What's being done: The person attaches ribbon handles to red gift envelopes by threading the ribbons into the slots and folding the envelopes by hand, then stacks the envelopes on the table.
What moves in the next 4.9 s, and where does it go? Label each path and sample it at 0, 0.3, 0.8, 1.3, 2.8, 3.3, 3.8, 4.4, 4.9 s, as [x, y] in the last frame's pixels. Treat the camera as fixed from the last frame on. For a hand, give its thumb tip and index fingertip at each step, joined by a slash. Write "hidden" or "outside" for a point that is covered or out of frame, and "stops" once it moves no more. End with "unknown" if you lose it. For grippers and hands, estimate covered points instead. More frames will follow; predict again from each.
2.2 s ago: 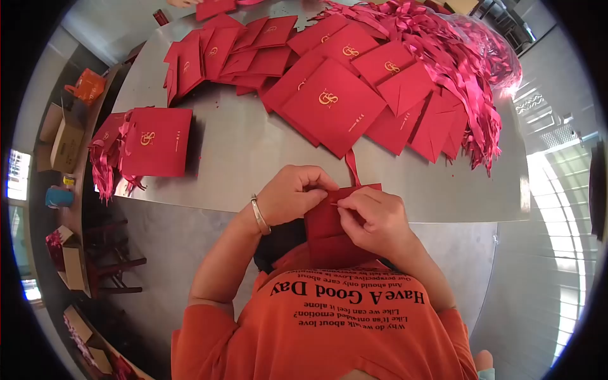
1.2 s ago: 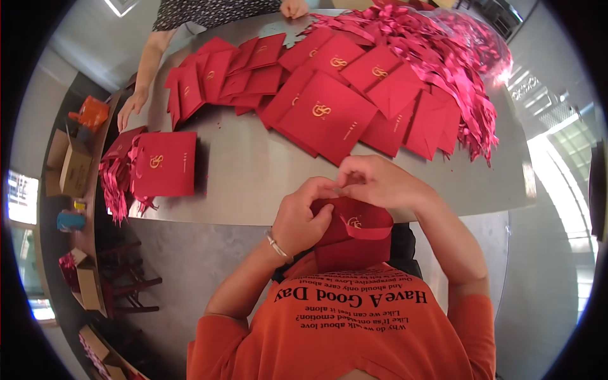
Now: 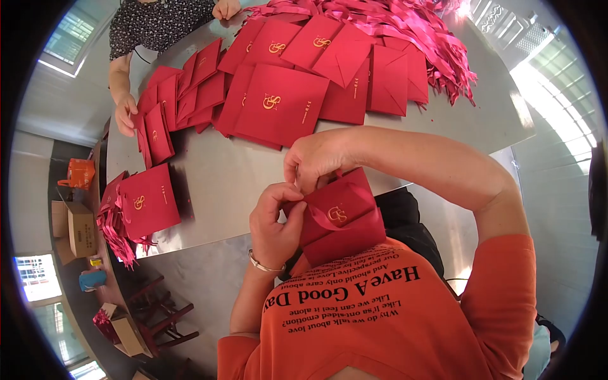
red gift envelope with gold logo: [342, 218] [341, 220] [340, 216] [334, 212] [277, 195] [273, 181] [276, 176] [282, 180] [286, 184]
pink satin ribbon: [333, 222] [318, 193] [325, 188] [337, 179] [305, 177] [269, 160] [223, 174] [218, 164] [221, 163]
pink satin ribbon: hidden hidden hidden hidden hidden hidden hidden [467, 96] [384, 131]
left hand: [302, 204]/[294, 195] [304, 203]/[294, 190] [304, 201]/[301, 190] [298, 177]/[294, 158] [312, 219]/[295, 187] [263, 206]/[243, 183] [248, 193]/[262, 195] [267, 183]/[250, 162] [272, 172]/[254, 145]
right hand: [310, 201]/[297, 195] [290, 128]/[292, 120] [350, 157]/[357, 154] [365, 165]/[374, 163] [350, 184]/[346, 173] [394, 144]/[392, 134] [445, 82]/[445, 76] [470, 101]/[465, 88] [372, 113]/[359, 111]

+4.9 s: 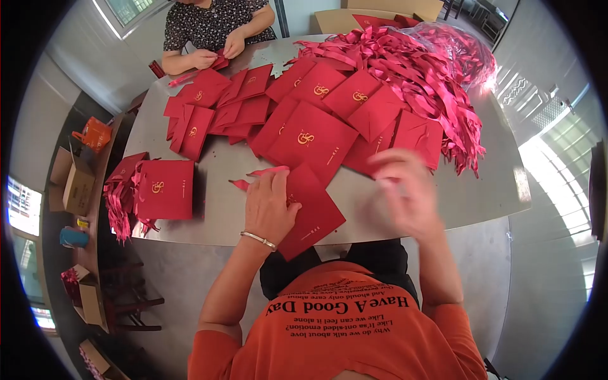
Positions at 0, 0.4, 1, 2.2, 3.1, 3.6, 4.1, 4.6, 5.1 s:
red gift envelope with gold logo: [304, 213] [315, 229] [329, 250] [332, 252] [328, 249] stops
pink satin ribbon: [253, 179] [254, 195] [273, 202] [281, 202] [270, 211] stops
pink satin ribbon: [397, 188] [407, 206] [419, 237] [339, 210] [345, 221] [345, 221] hidden hidden hidden
left hand: [294, 199]/[287, 172] [306, 209]/[307, 188] [323, 227]/[324, 212] [327, 229]/[329, 213] [331, 216]/[334, 213] [332, 215]/[335, 212] [331, 216]/[333, 213] stops
right hand: [391, 173]/[382, 169] [336, 184]/[328, 178] [343, 214]/[336, 209] [342, 216]/[335, 209] [353, 225]/[348, 218] [351, 223]/[349, 220] [351, 225]/[349, 222] [349, 225]/[347, 224] [343, 227]/[342, 227]

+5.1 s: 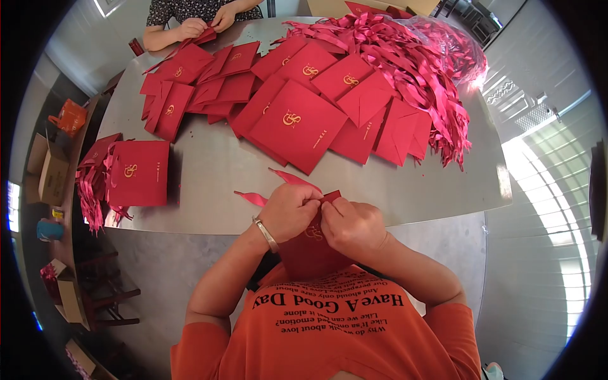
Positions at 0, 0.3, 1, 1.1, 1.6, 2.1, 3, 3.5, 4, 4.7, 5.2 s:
red gift envelope with gold logo: [313, 242] [322, 241] [335, 264] [338, 265] [330, 264] [333, 264] [341, 253] [340, 248] [330, 242] [350, 255] [345, 256]
pink satin ribbon: [255, 199] [257, 200] [276, 213] [279, 214] [274, 215] [276, 216] [285, 198] [283, 194] [273, 186] [302, 197] [294, 200]
pink satin ribbon: hidden [344, 217] [348, 244] [350, 247] [337, 231] [336, 228] [366, 218] [392, 223] [333, 195] [379, 227] [372, 248]
left hand: [315, 201]/[319, 199] [319, 208]/[318, 194] [330, 241]/[329, 232] [333, 243]/[332, 234] [326, 237]/[327, 229] [329, 237]/[332, 231] [345, 220]/[343, 211] [343, 213]/[340, 207] [326, 213]/[335, 201] [343, 234]/[356, 223] [350, 229]/[350, 221]
right hand: [331, 214]/[330, 215] [339, 192]/[337, 187] [336, 231]/[328, 226] [337, 234]/[328, 229] [321, 181]/[320, 175] [315, 169]/[318, 169] [383, 218]/[381, 210] [430, 239]/[428, 231] [343, 229]/[337, 225] [402, 202]/[393, 198] [374, 307]/[362, 309]

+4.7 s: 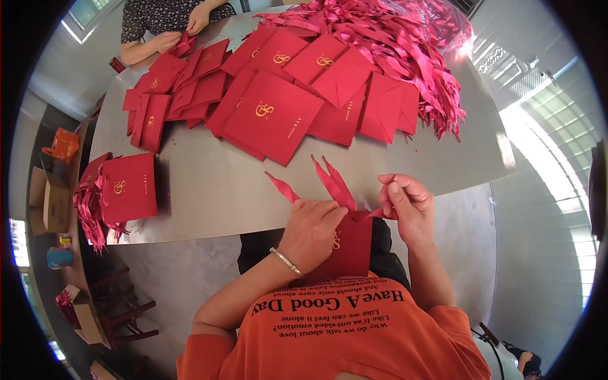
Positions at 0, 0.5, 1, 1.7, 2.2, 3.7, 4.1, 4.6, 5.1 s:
red gift envelope with gold logo: [342, 245] [337, 247] [333, 246] [316, 245] [316, 236] [307, 243] [311, 239] [327, 236] [329, 240]
pink satin ribbon: [284, 189] [276, 193] [273, 192] [316, 173] [316, 171] [312, 169] [309, 161] [263, 184] [257, 197]
pink satin ribbon: [369, 213] [357, 238] [348, 241] [328, 194] [329, 183] [322, 179] [321, 171] [333, 219] [335, 229]
left hand: [332, 223]/[344, 210] [339, 217]/[338, 209] [340, 215]/[337, 208] [306, 210]/[315, 204] [288, 208]/[293, 198] [295, 198]/[295, 205] [285, 198]/[288, 208] [290, 209]/[295, 207] [294, 216]/[291, 209]
right hand: [391, 183]/[381, 178] [364, 303]/[352, 306] [344, 318]/[332, 319] [337, 214]/[334, 209] [338, 203]/[335, 198] [302, 214]/[303, 213] [292, 212]/[298, 207] [303, 201]/[297, 193] [303, 213]/[293, 207]

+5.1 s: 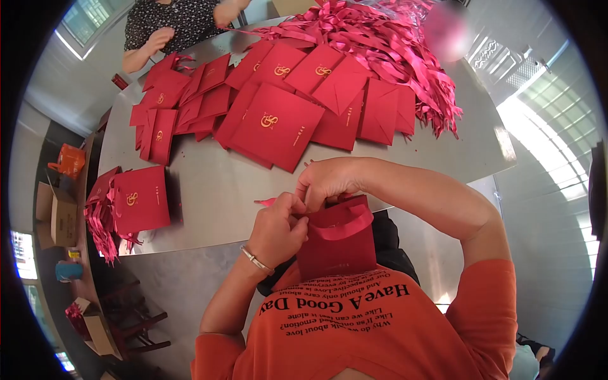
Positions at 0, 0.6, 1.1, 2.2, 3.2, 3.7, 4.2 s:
red gift envelope with gold logo: [336, 239] [338, 238] [323, 235] [111, 191] [173, 183] stops
pink satin ribbon: [267, 202] [268, 201] [274, 192] [67, 196] hidden hidden hidden
pink satin ribbon: [342, 229] [324, 212] [315, 208] [79, 231] hidden hidden hidden
stack of red envelopes with ribbon handles: [138, 199] [138, 199] [138, 199] [138, 199] [170, 189] [170, 188] [166, 186]
left hand: [303, 218]/[299, 211] [302, 219]/[302, 211] [275, 223]/[271, 217] [96, 205]/[91, 202] [152, 200]/[114, 213] [159, 200]/[128, 202] [190, 235]/[166, 232]
right hand: [311, 215]/[301, 211] [309, 150]/[313, 141] [351, 198]/[351, 193] [336, 168]/[329, 158] [337, 172]/[330, 164] [201, 215]/[196, 184] [205, 213]/[196, 186]

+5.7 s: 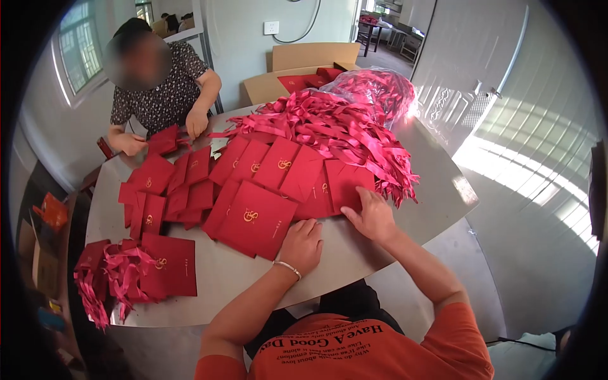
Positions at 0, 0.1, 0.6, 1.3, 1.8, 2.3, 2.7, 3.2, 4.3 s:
red gift envelope with gold logo: [350, 186] [347, 184] [341, 196] [336, 240] [324, 246] [310, 265] [314, 278] [311, 285] [319, 293]
pink satin ribbon: hidden hidden hidden hidden hidden hidden [335, 148] [345, 195] [341, 230]
left hand: [319, 241]/[319, 228] [319, 242]/[319, 227] [317, 242]/[315, 226] [310, 232]/[307, 217] [305, 238]/[300, 232] [303, 245]/[301, 240] [314, 246]/[311, 245] [314, 258]/[318, 255] [327, 273]/[326, 262]
right hand: [348, 209]/[361, 188] [338, 199]/[360, 177] [350, 204]/[350, 193] [334, 263]/[335, 260] [349, 261]/[346, 261] [343, 161]/[345, 152] [330, 152]/[336, 144] [330, 206]/[330, 205] [336, 259]/[337, 255]

